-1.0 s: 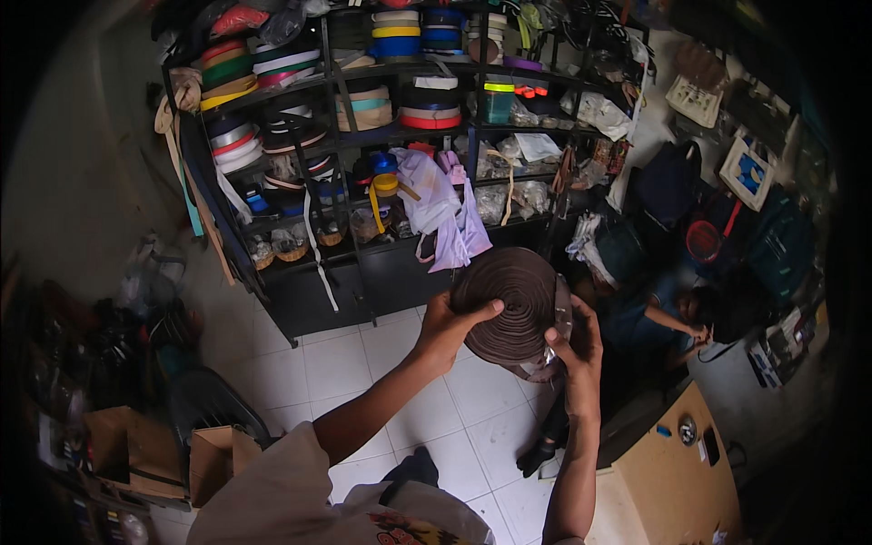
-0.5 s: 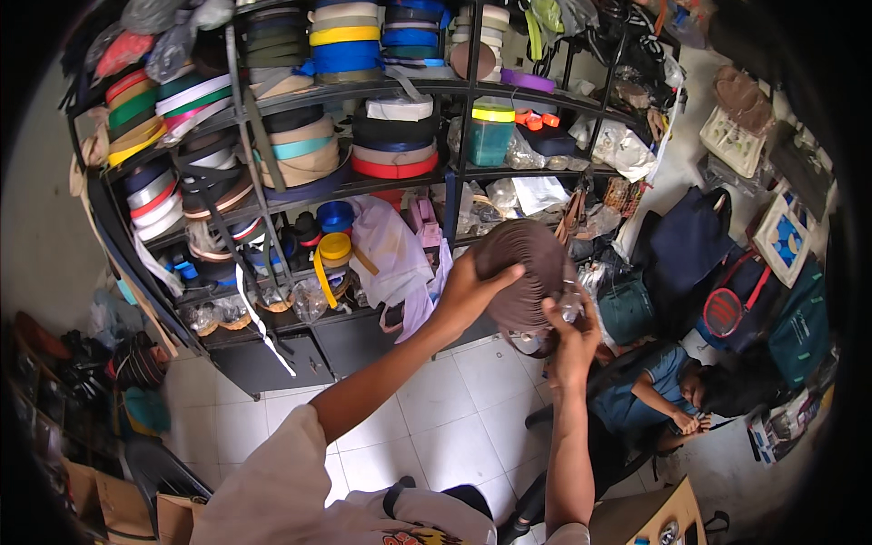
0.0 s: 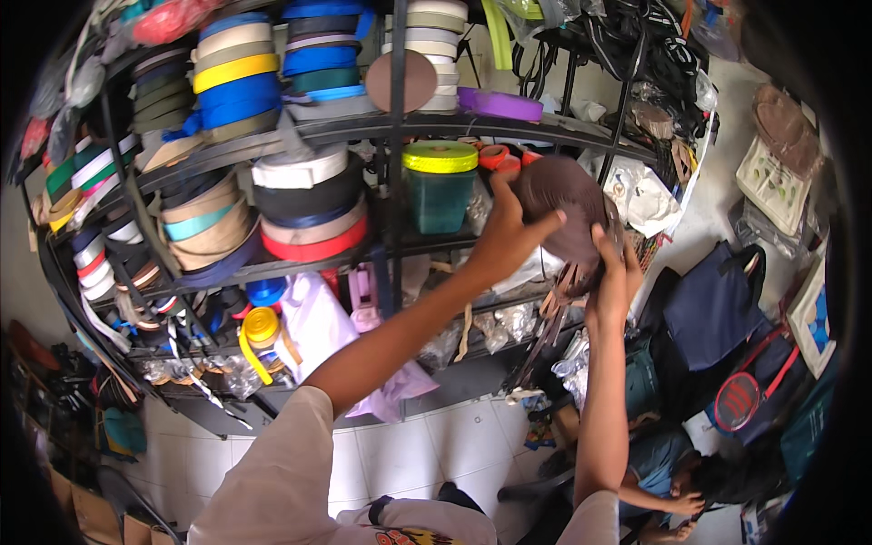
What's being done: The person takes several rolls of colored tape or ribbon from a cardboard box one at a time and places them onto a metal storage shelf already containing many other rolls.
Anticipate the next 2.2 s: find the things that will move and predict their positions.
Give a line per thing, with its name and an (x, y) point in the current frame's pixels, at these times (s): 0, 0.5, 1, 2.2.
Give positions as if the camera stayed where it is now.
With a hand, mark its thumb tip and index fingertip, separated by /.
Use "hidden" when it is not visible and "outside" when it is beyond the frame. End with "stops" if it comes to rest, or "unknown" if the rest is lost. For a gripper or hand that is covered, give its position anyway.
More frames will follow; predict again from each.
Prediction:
large dark brown webbing roll: (564, 218) (540, 85) (501, 98) hidden
smaller light brown webbing roll: (401, 82) (401, 82) (401, 82) (497, 84)
left hand: (564, 219)/(525, 177) (538, 89)/(516, 76) (499, 114)/(499, 105) (469, 86)/(467, 69)
right hand: (603, 234)/(614, 224) (562, 75)/(555, 84) (526, 86)/(526, 92) (516, 74)/(513, 82)

